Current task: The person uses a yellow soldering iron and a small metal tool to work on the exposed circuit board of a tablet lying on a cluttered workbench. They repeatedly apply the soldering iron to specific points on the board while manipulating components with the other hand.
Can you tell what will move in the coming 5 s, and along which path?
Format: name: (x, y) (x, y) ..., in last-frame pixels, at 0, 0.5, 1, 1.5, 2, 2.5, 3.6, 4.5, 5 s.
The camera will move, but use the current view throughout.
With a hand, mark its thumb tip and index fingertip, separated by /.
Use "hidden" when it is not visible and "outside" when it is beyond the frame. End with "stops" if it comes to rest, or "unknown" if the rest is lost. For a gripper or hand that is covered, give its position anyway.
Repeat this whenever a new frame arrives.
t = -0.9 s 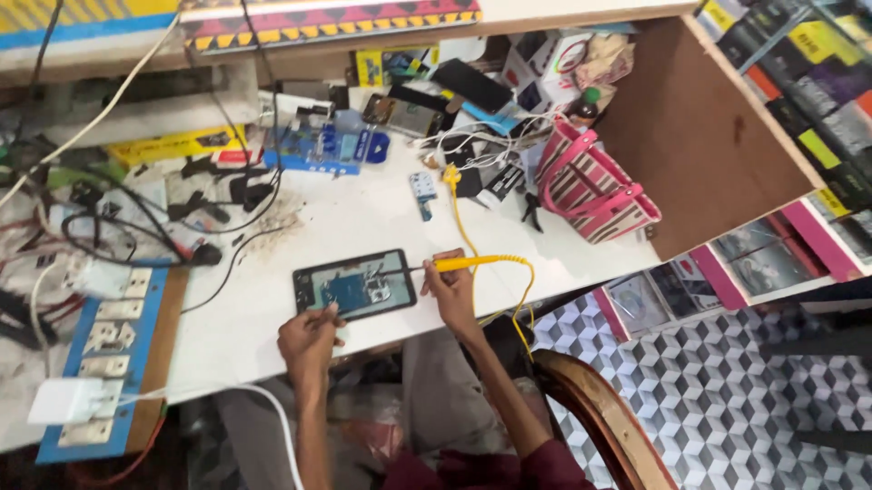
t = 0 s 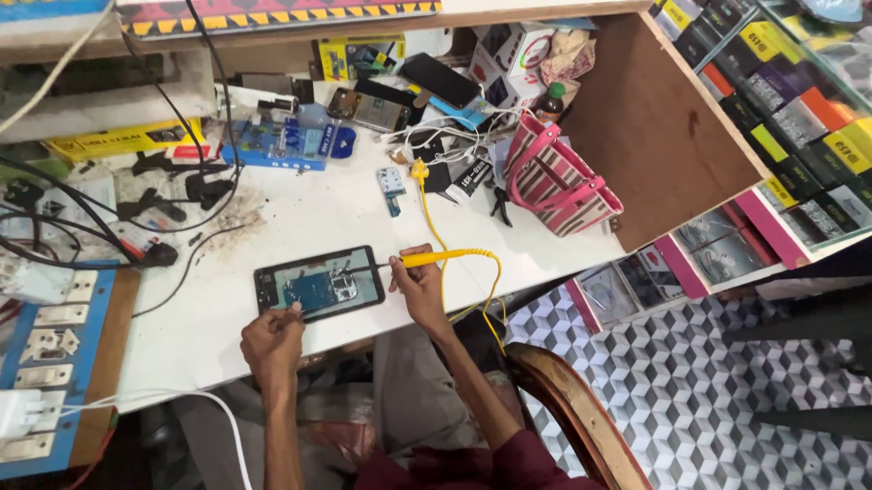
right hand: (392, 260)/(401, 256) (393, 259)/(402, 256) (393, 261)/(403, 259) (394, 260)/(403, 258) (390, 260)/(401, 257) (393, 259)/(402, 256) (395, 252)/(404, 249) (395, 249)/(404, 247) (407, 245)/(411, 247)

